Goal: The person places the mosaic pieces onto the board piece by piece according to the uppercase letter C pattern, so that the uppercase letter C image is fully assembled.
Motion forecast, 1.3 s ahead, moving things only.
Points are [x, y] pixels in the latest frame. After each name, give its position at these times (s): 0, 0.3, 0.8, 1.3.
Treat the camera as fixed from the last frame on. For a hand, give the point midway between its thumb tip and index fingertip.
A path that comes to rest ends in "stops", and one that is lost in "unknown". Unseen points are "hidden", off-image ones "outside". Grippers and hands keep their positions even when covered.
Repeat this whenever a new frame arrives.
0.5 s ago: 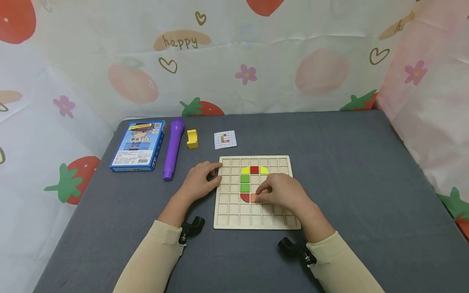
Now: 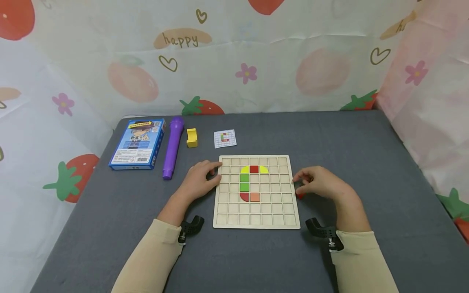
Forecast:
red quarter-circle mosaic piece: [300, 196] [300, 193] [300, 189] [271, 192]
right hand: [287, 184] [291, 192] [289, 188] [264, 192]

